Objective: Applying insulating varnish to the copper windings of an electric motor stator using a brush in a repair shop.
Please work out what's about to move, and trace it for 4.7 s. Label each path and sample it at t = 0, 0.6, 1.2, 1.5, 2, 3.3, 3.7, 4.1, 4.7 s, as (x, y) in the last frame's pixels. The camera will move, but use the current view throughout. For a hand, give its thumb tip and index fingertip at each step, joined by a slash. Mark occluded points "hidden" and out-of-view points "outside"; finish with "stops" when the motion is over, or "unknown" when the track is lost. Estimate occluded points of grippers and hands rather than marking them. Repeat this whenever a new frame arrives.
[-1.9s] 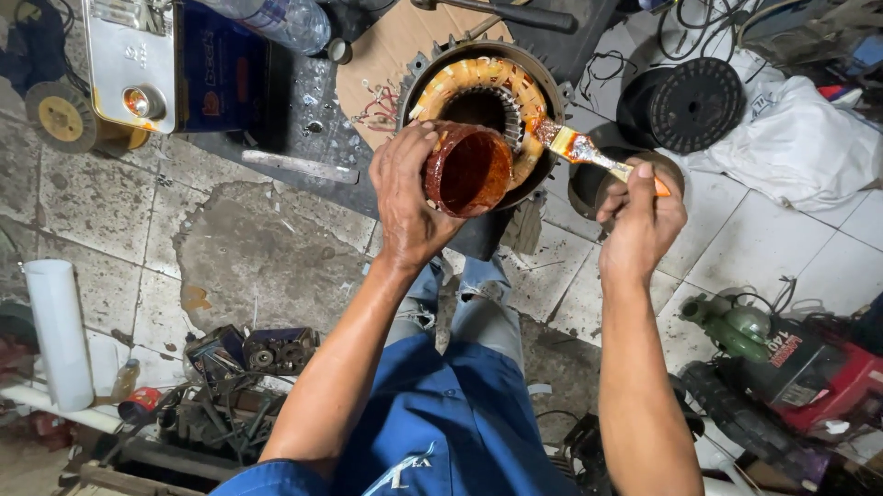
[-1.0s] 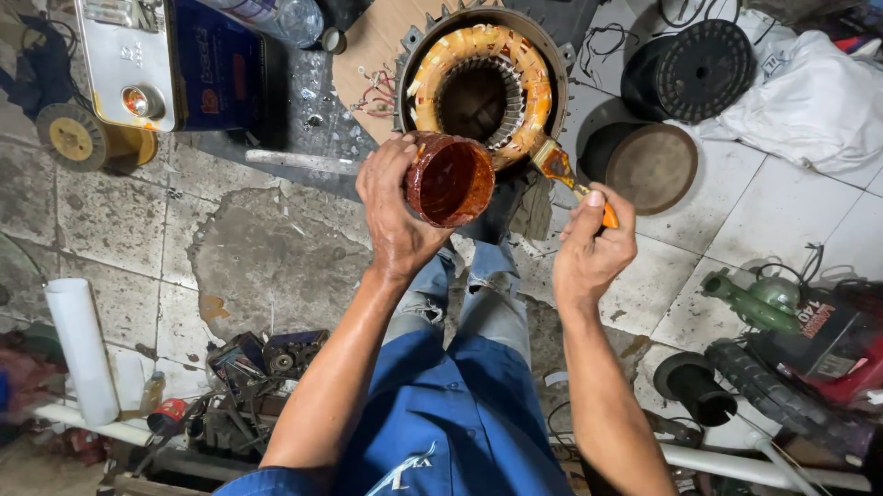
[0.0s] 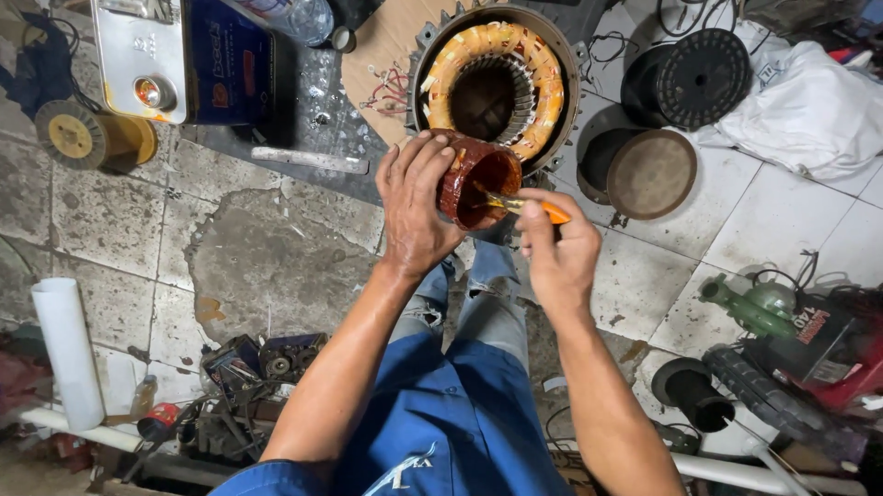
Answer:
red-brown varnish cup: (477, 182) (424, 172) (412, 173) (410, 173) (425, 173) (383, 168) (377, 169) (377, 170) (409, 176)
orange-handled paintbrush: (516, 204) (564, 177) (537, 178) (566, 174) (551, 209) (486, 154) (491, 183) (534, 202) (427, 194)
left hand: (504, 213)/(452, 148) (458, 191)/(387, 145) (443, 185)/(376, 146) (439, 186)/(375, 148) (457, 194)/(390, 147) (418, 185)/(343, 145) (415, 185)/(337, 147) (414, 185)/(339, 151) (439, 198)/(380, 154)
right hand: (534, 210)/(522, 197) (599, 174)/(593, 167) (554, 185)/(551, 171) (593, 183)/(594, 170) (583, 227)/(587, 212) (504, 158)/(503, 143) (506, 203)/(507, 187) (547, 220)/(547, 208) (422, 197)/(422, 184)

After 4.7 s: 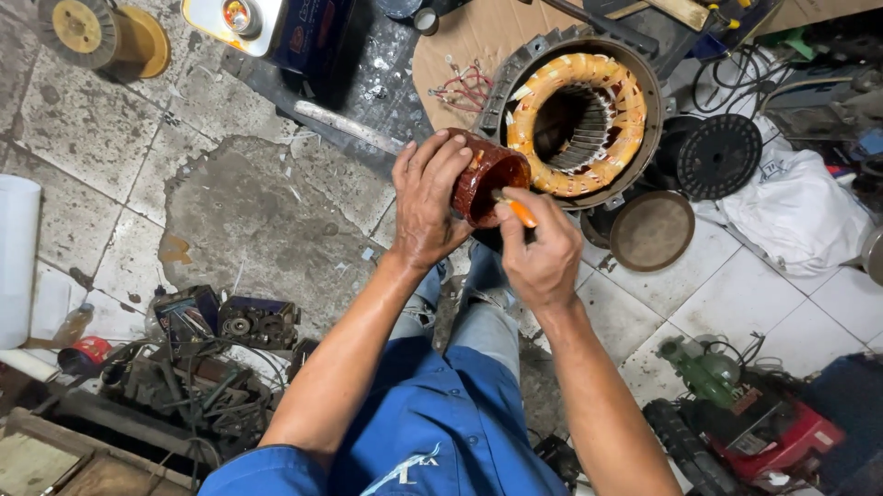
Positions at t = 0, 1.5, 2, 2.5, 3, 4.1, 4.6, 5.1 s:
red-brown varnish cup: (487, 179) (441, 148) (441, 145) (456, 132) (483, 132) (466, 110) (487, 94) (522, 88)
orange-handled paintbrush: (506, 203) (543, 130) (552, 135) (619, 143) (524, 141) (605, 71) (701, 86) (565, 97)
left hand: (506, 208)/(470, 150) (467, 168)/(411, 118) (461, 161)/(408, 115) (479, 154)/(421, 104) (499, 152)/(456, 96) (491, 126)/(428, 82) (518, 116)/(449, 65) (542, 114)/(497, 56)
right hand: (501, 204)/(503, 191) (561, 123)/(559, 117) (570, 124)/(568, 121) (671, 149)/(654, 140) (538, 133)/(527, 128) (645, 47)/(638, 52) (760, 79)/(743, 82) (574, 96)/(562, 81)

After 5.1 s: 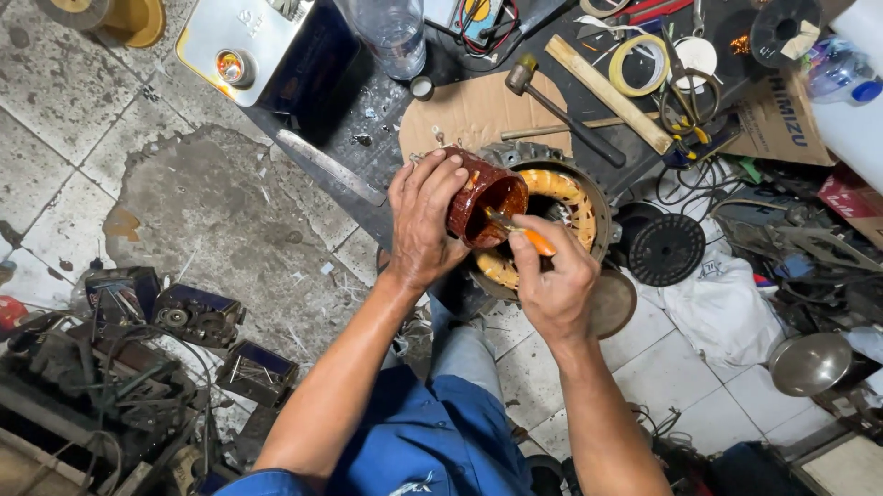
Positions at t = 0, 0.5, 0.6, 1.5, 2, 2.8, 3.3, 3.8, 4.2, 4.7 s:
red-brown varnish cup: (484, 201) (475, 188) (475, 187) (490, 175) (520, 186) (535, 201) (533, 205) (539, 212) (561, 233) (563, 239)
orange-handled paintbrush: (516, 229) (616, 216) (618, 209) (631, 205) (595, 239) (650, 221) (638, 214) (648, 281) (626, 290) (634, 289)
left hand: (500, 224)/(466, 172) (496, 206)/(450, 157) (494, 204)/(449, 155) (516, 198)/(465, 146) (539, 213)/(500, 156) (558, 232)/(508, 170) (554, 230)/(509, 174) (559, 242)/(516, 179) (574, 267)/(543, 206) (575, 276)/(544, 211)
right hand: (523, 231)/(517, 213) (667, 221)/(649, 213) (664, 213)/(650, 205) (666, 217)/(659, 207) (616, 268)/(619, 248) (693, 227)/(679, 219) (654, 217)/(650, 204) (669, 297)/(663, 284) (632, 317)/(638, 297) (680, 306)/(663, 296)

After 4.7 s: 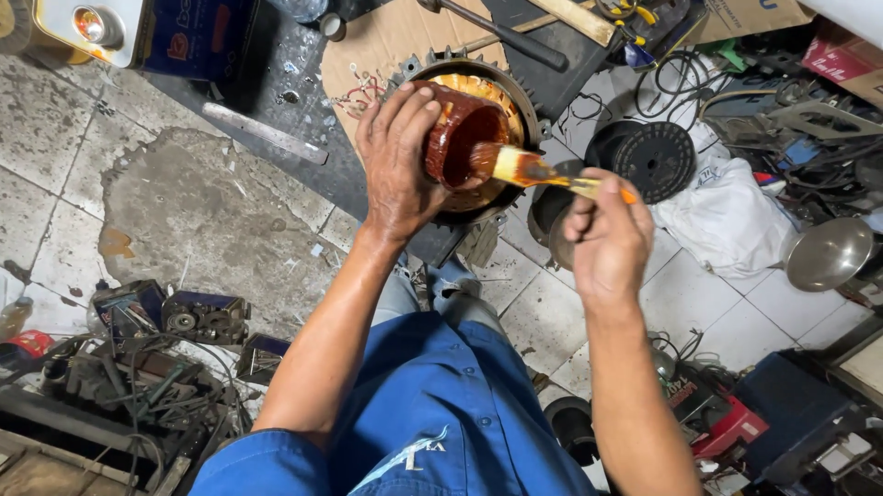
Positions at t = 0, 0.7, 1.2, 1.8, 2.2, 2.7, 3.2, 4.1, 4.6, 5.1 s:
red-brown varnish cup: (464, 136) (426, 139) (432, 144) (445, 154) (478, 172) (463, 168) (428, 176) (407, 204) (393, 217) (382, 226)
orange-handled paintbrush: (555, 178) (579, 144) (576, 193) (554, 242) (509, 211) (563, 216) (584, 194) (535, 242) (523, 257) (467, 307)
left hand: (491, 178)/(431, 107) (451, 174)/(384, 110) (457, 177)/(390, 115) (471, 182)/(405, 123) (493, 197)/(461, 144) (486, 201)/(437, 135) (457, 202)/(392, 146) (436, 234)/(376, 170) (422, 249)/(364, 182) (413, 254)/(355, 193)
right hand: (604, 185)/(587, 179) (611, 154)/(603, 140) (600, 215)/(595, 201) (582, 258)/(577, 247) (499, 213)/(506, 194) (618, 229)/(598, 214) (622, 215)/(612, 202) (557, 262)/(550, 250) (542, 285)/(539, 271) (493, 352)/(494, 330)

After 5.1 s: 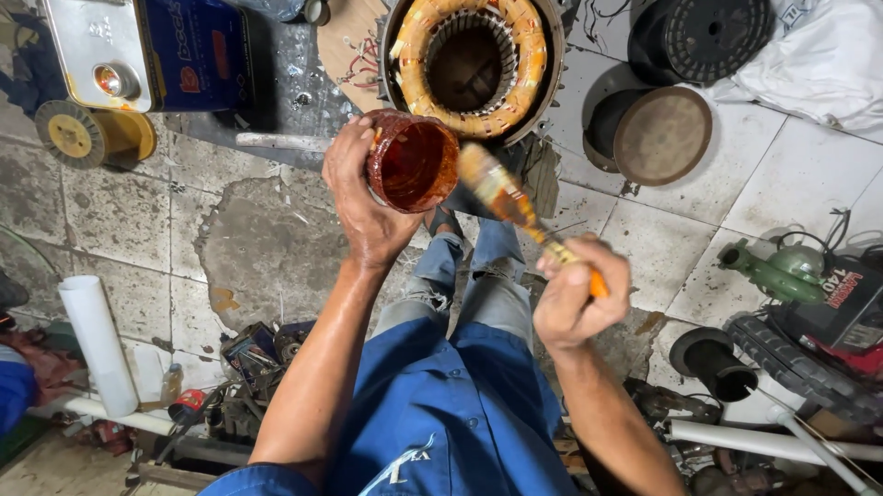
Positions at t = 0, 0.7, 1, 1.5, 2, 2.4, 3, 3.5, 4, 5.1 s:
red-brown varnish cup: (411, 163) (424, 164) (400, 160) (383, 170) (380, 171) (379, 169) (409, 171) (401, 172) (380, 165) (394, 145)
orange-handled paintbrush: (533, 226) (513, 177) (567, 135) (545, 136) (545, 142) (559, 137) (463, 196) (481, 175) (525, 130) (557, 120)
left hand: (454, 184)/(371, 134) (465, 197)/(384, 138) (445, 177)/(360, 135) (425, 189)/(339, 151) (422, 189)/(336, 153) (418, 194)/(334, 151) (447, 190)/(369, 147) (437, 190)/(364, 152) (419, 179)/(338, 146) (432, 156)/(346, 128)
right hand: (578, 264)/(572, 243) (569, 164)/(551, 161) (625, 127)/(604, 125) (580, 136)/(581, 123) (561, 152)/(565, 135) (580, 143)/(585, 128) (473, 218)/(469, 198) (528, 161)/(509, 159) (567, 116)/(559, 116) (616, 131)/(613, 117)

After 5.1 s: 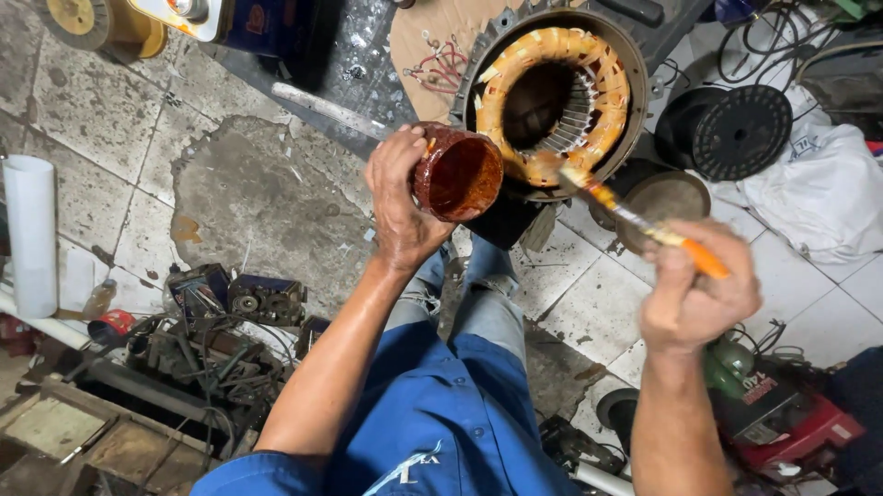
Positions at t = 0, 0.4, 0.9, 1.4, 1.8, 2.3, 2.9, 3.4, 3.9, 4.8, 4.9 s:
red-brown varnish cup: (457, 174) (463, 180) (448, 161) (434, 157) (418, 157) (414, 154) (446, 136) (463, 126) (408, 122) (386, 142) (387, 142)
orange-handled paintbrush: (624, 212) (493, 202) (589, 146) (574, 121) (565, 102) (585, 95) (515, 117) (530, 84) (617, 108) (552, 105) (562, 94)
left hand: (486, 193)/(419, 145) (490, 206)/(433, 153) (482, 179)/(408, 136) (474, 179)/(395, 139) (461, 178)/(377, 143) (452, 174)/(374, 145) (488, 161)/(400, 121) (499, 153)/(424, 112) (438, 141)/(364, 105) (411, 154)/(347, 131) (412, 153)/(347, 130)
right hand: (676, 245)/(676, 230) (485, 207)/(487, 189) (649, 143)/(627, 144) (589, 109)/(580, 106) (568, 90)/(560, 86) (585, 90)/(579, 93) (534, 145)/(528, 108) (555, 45)/(545, 59) (645, 64)/(651, 86) (534, 98)/(570, 96) (549, 86)/(584, 81)

